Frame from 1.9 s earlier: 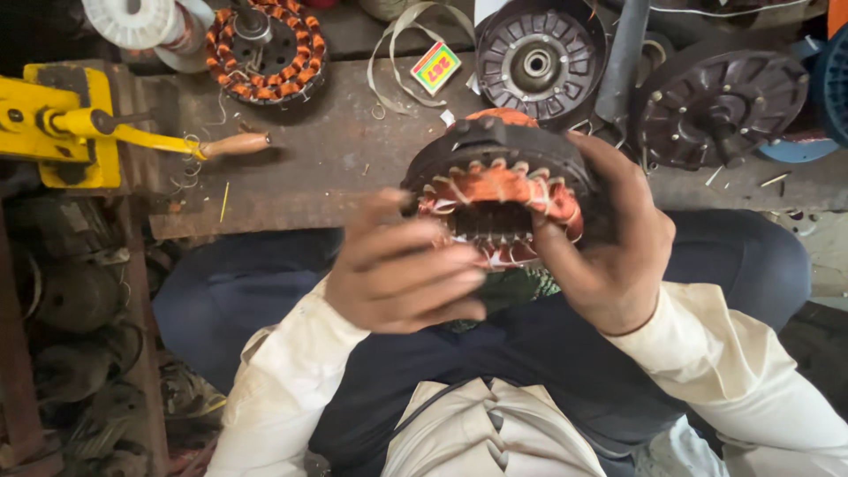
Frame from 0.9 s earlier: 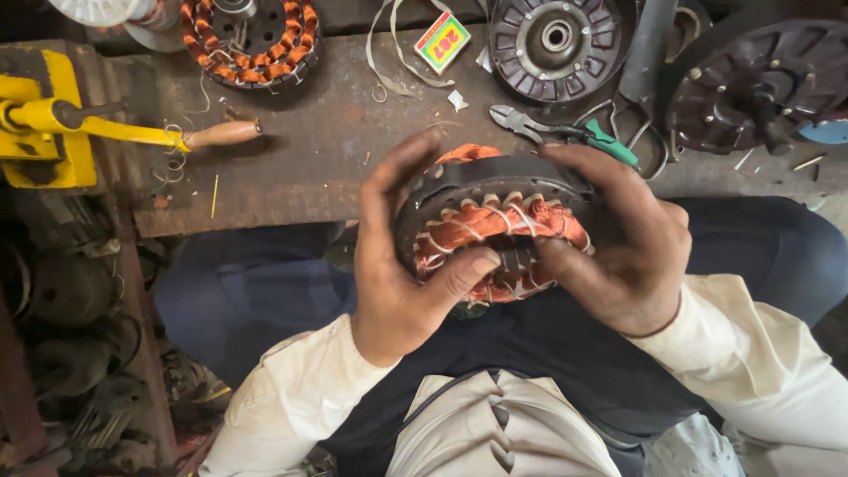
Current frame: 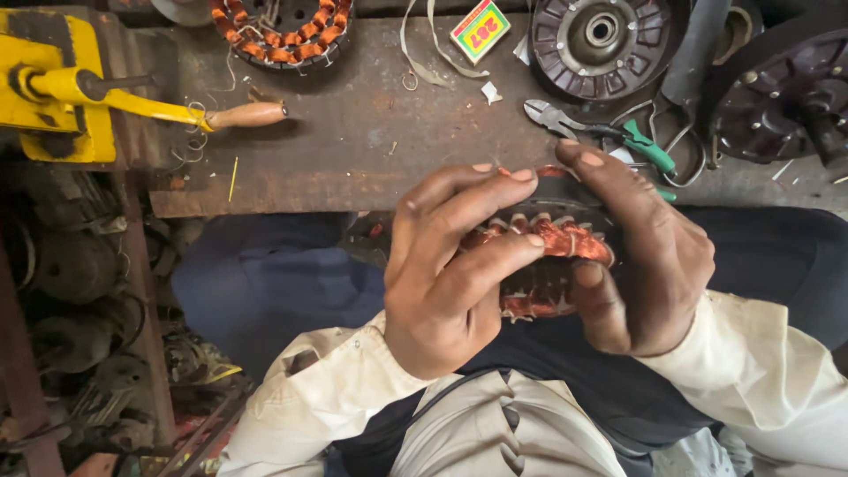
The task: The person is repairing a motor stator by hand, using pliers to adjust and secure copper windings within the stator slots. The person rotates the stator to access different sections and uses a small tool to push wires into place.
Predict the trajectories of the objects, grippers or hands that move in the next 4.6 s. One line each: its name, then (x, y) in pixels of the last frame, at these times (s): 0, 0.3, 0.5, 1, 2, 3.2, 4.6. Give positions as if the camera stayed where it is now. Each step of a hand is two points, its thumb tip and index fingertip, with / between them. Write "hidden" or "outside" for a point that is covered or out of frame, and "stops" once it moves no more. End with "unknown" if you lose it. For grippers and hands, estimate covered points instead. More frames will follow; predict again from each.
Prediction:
motor stator with copper windings: (537, 241) (545, 235) (548, 237) (536, 235) (535, 245) (545, 260) (563, 244)
left hand: (509, 243)/(530, 231) (520, 250)/(545, 234) (523, 255)/(544, 237) (510, 240)/(525, 232) (538, 277)/(529, 257) (537, 334)/(548, 322) (503, 243)/(493, 203)
right hand: (577, 251)/(596, 151) (596, 245)/(591, 161) (602, 244)/(587, 164) (587, 248)/(579, 163) (579, 259)/(594, 207) (592, 294)/(619, 235) (590, 233)/(617, 157)

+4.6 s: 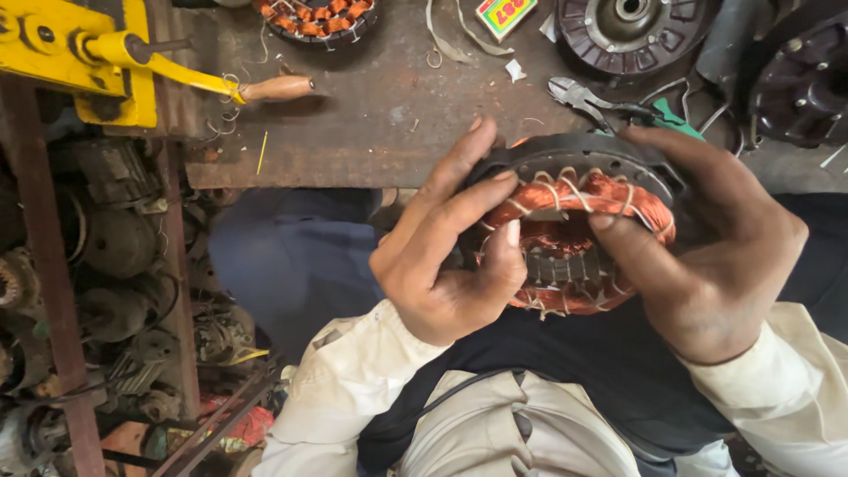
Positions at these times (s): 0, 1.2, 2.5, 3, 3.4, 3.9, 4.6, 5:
motor stator with copper windings: (575, 223) (581, 253) (659, 205) (614, 210) (564, 214) (522, 265) (522, 260) (517, 261)
left hand: (511, 218)/(501, 176) (547, 311)/(474, 227) (545, 329)/(512, 175) (575, 317)/(496, 180) (549, 269)/(459, 169) (498, 270)/(521, 171) (505, 272)/(525, 172) (504, 280)/(522, 182)
right hand: (606, 215)/(640, 134) (645, 265)/(660, 174) (724, 213)/(771, 159) (692, 205)/(682, 165) (605, 236)/(639, 175) (541, 250)/(547, 237) (562, 240)/(547, 232) (529, 268)/(555, 244)

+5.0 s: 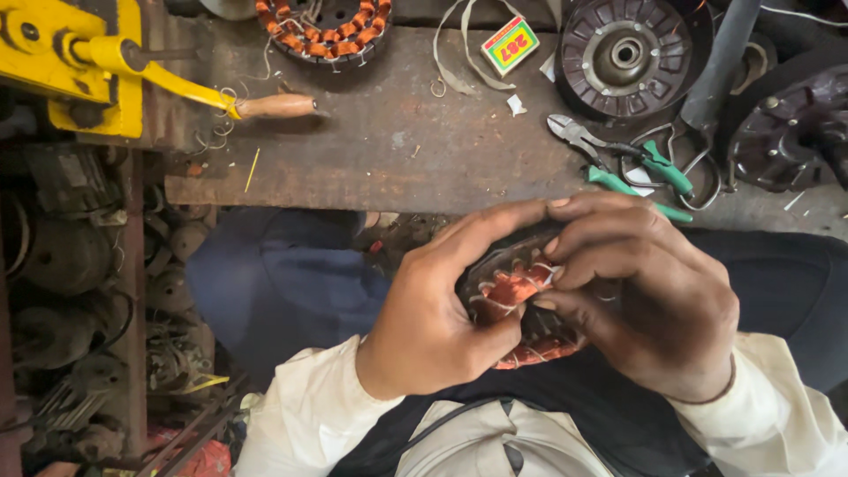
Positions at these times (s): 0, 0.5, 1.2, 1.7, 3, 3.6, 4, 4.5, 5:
motor stator with copper windings: (527, 291) (532, 287) (526, 299) (539, 285) (553, 246) (556, 285) (537, 276) (529, 242) (508, 280)
left hand: (512, 310)/(534, 214) (519, 317)/(529, 211) (510, 316)/(530, 212) (518, 296)/(518, 173) (479, 255)/(443, 162) (475, 260)/(454, 155) (492, 264)/(449, 164) (512, 262)/(446, 181) (502, 279)/(482, 213)
right hand: (539, 299)/(568, 277) (570, 301)/(567, 293) (564, 318)/(553, 285) (563, 256)/(575, 194) (667, 272)/(667, 229) (687, 297)/(673, 264) (626, 275)/(604, 199) (564, 268)/(611, 207) (566, 266)/(531, 195)

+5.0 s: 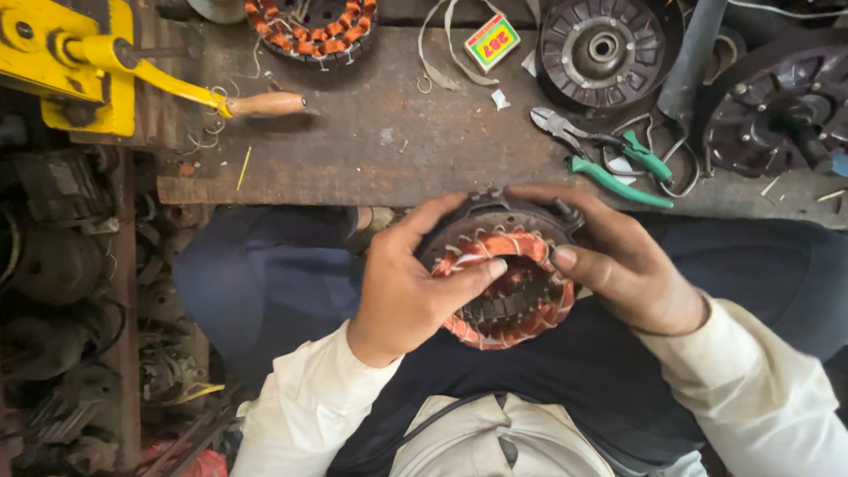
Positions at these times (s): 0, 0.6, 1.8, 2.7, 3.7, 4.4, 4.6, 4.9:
motor stator with copper windings: (504, 272) (499, 267) (518, 267) (514, 257) (528, 296) (544, 273) (546, 267) (534, 270)
left hand: (497, 270)/(477, 208) (493, 267)/(484, 203) (505, 240)/(488, 178) (503, 224)/(510, 207) (512, 253)/(502, 236) (460, 217)/(480, 183) (460, 244)/(489, 195) (442, 239)/(490, 204)
right hand: (558, 254)/(523, 191) (549, 278)/(527, 209) (589, 203)/(544, 195) (570, 218)/(554, 200) (565, 226)/(537, 238) (629, 212)/(592, 233) (633, 207)/(589, 225) (629, 220)/(576, 205)

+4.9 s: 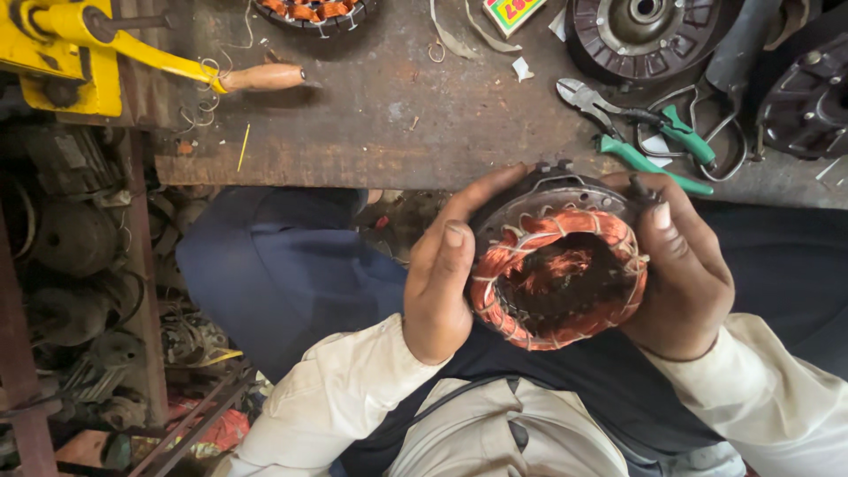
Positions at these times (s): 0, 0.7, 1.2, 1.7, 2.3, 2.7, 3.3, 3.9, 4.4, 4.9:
motor stator with copper windings: (558, 257) (559, 248) (573, 246) (608, 240) (604, 239) (598, 236) (607, 242) (600, 241) (616, 230) (607, 230)
left hand: (455, 225)/(509, 182) (494, 239)/(488, 150) (518, 264)/(534, 202) (535, 267)/(519, 227) (533, 256)/(511, 234) (527, 258)/(508, 227) (541, 268)/(515, 243) (531, 253)/(515, 231) (525, 258)/(528, 212) (531, 274)/(515, 222)
right hand: (672, 201)/(607, 182) (676, 189)/(613, 161) (717, 208)/(645, 200) (741, 220)/(681, 188) (676, 223)/(676, 184) (709, 214)/(671, 183) (735, 230)/(688, 193) (699, 218)/(680, 182) (745, 205)/(690, 183) (744, 200)/(677, 191)

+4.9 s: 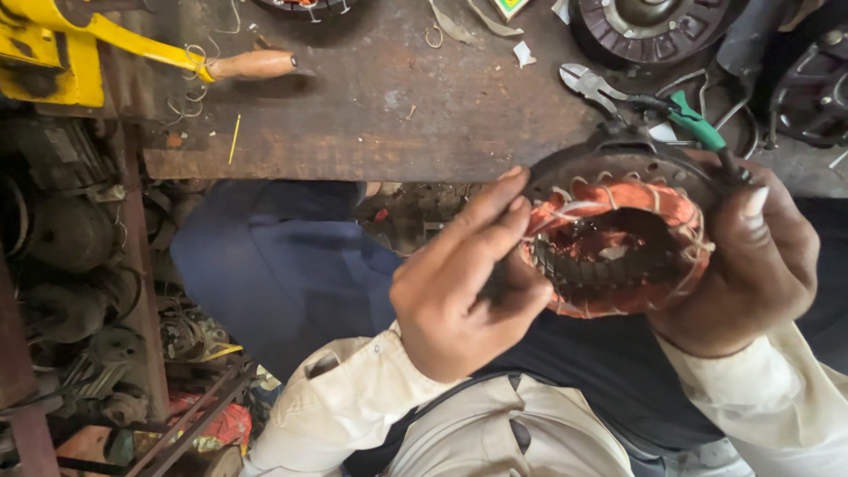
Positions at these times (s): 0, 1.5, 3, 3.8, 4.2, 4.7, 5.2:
motor stator with copper windings: (615, 225) (612, 210) (616, 197) (546, 172) (549, 176) (561, 185) (556, 170)
left hand: (533, 271)/(517, 218) (556, 272)/(523, 188) (560, 280)/(511, 147) (509, 248)/(448, 124) (520, 263)/(458, 138) (538, 282)/(479, 140) (517, 228)/(467, 102)
right hand: (762, 194)/(689, 184) (767, 166)/(684, 154) (782, 175)/(709, 167) (618, 245)/(621, 126) (594, 256)/(628, 123) (577, 256)/(613, 128) (671, 219)/(629, 122)

